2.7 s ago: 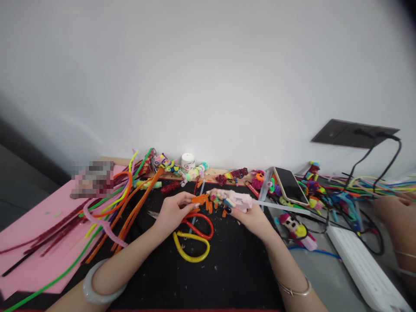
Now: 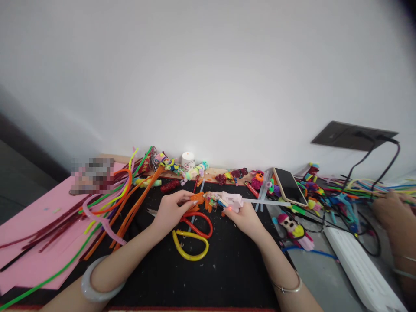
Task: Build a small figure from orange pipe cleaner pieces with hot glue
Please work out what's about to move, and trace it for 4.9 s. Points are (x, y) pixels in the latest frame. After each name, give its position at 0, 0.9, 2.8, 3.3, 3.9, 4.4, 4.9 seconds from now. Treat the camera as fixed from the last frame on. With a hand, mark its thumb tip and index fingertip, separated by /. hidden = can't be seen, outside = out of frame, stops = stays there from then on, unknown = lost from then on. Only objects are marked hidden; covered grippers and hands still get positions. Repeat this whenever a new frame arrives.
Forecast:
left hand: (195, 201)/(196, 198) (194, 196)/(190, 190) (201, 203)/(199, 192) stops
right hand: (225, 209)/(219, 201) (237, 204)/(232, 194) (221, 210)/(219, 201) unknown

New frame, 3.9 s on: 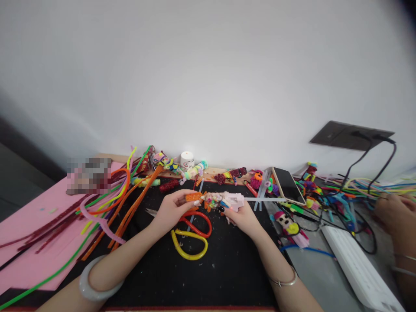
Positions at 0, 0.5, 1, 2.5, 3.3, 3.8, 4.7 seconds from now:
orange pipe cleaner figure: (193, 198) (192, 196) (193, 197) (190, 197) (185, 191) (185, 193) (192, 201)
left hand: (200, 202)/(199, 195) (198, 200)/(197, 193) (198, 201)/(198, 193) (197, 200)/(195, 194) (192, 193)/(189, 189) (193, 194)/(190, 191) (195, 202)/(197, 197)
right hand: (221, 208)/(218, 200) (223, 209)/(222, 208) (223, 207)/(217, 198) (224, 204)/(225, 205) (250, 205)/(240, 195) (238, 200)/(231, 194) (225, 211)/(224, 210)

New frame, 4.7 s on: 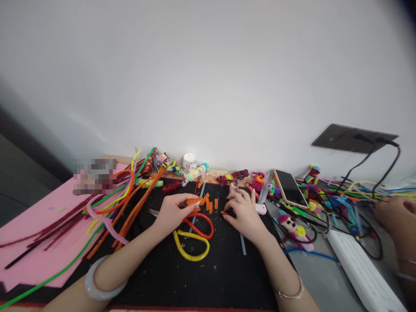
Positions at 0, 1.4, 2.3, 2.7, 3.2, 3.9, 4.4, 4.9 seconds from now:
orange pipe cleaner figure: (194, 202) (200, 204) (202, 213) (202, 212) (199, 210) (197, 208) (198, 205) (201, 209)
short orange pipe cleaner piece: (223, 212) (209, 210) (208, 212) (208, 211) hidden hidden hidden hidden
left hand: (197, 204)/(199, 198) (200, 208)/(202, 204) (201, 214)/(206, 213) (203, 215)/(207, 213) (200, 213)/(204, 213) (199, 211)/(203, 209) (201, 209)/(203, 206) (205, 214)/(207, 209)
right hand: (227, 213)/(226, 212) (215, 208)/(218, 209) (211, 209)/(215, 215) (213, 210)/(215, 211) (211, 218)/(200, 208) (208, 221)/(196, 205) (212, 217)/(203, 201) (213, 212)/(209, 206)

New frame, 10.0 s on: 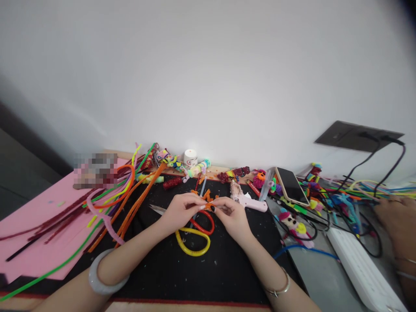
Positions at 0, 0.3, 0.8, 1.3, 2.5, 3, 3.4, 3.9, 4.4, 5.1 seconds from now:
pale pink hot glue gun: (239, 197) (239, 197) (239, 197) (239, 197) (239, 197) (239, 197) (239, 197) (238, 197) (240, 190) (227, 205)
orange pipe cleaner figure: (209, 205) (210, 204) (207, 205) (207, 207) (207, 205) (206, 203) (199, 192) (198, 191) (197, 190) (198, 194)
left hand: (204, 207)/(208, 207) (204, 206)/(208, 206) (204, 206)/(207, 204) (204, 206)/(207, 206) (204, 209)/(206, 206) (206, 209)/(206, 203) (198, 196)/(197, 188) (197, 195)/(197, 187) (198, 194)/(196, 187) (199, 199)/(200, 192)
right hand: (214, 209)/(211, 206) (214, 209)/(211, 204) (214, 209)/(211, 205) (215, 209)/(210, 207) (213, 206)/(212, 203) (214, 207)/(213, 198) (237, 193)/(234, 198) (249, 201)/(244, 191) (246, 200)/(245, 187) (222, 212)/(215, 202)

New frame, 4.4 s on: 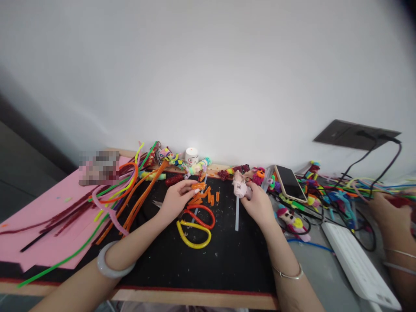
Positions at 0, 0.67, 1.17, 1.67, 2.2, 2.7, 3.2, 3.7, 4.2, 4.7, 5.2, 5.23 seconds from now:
pale pink hot glue gun: (240, 186) (228, 199) (227, 199) (229, 198) (230, 196) (231, 195) (233, 195) (234, 194) (235, 198) (255, 207) stops
short orange pipe cleaner piece: hidden hidden hidden hidden hidden hidden hidden (213, 200) (213, 200) (210, 196) (219, 192) (218, 191)
right hand: (245, 196)/(244, 184) (222, 207)/(215, 198) (222, 207)/(217, 202) (224, 205)/(218, 196) (223, 204)/(218, 194) unknown

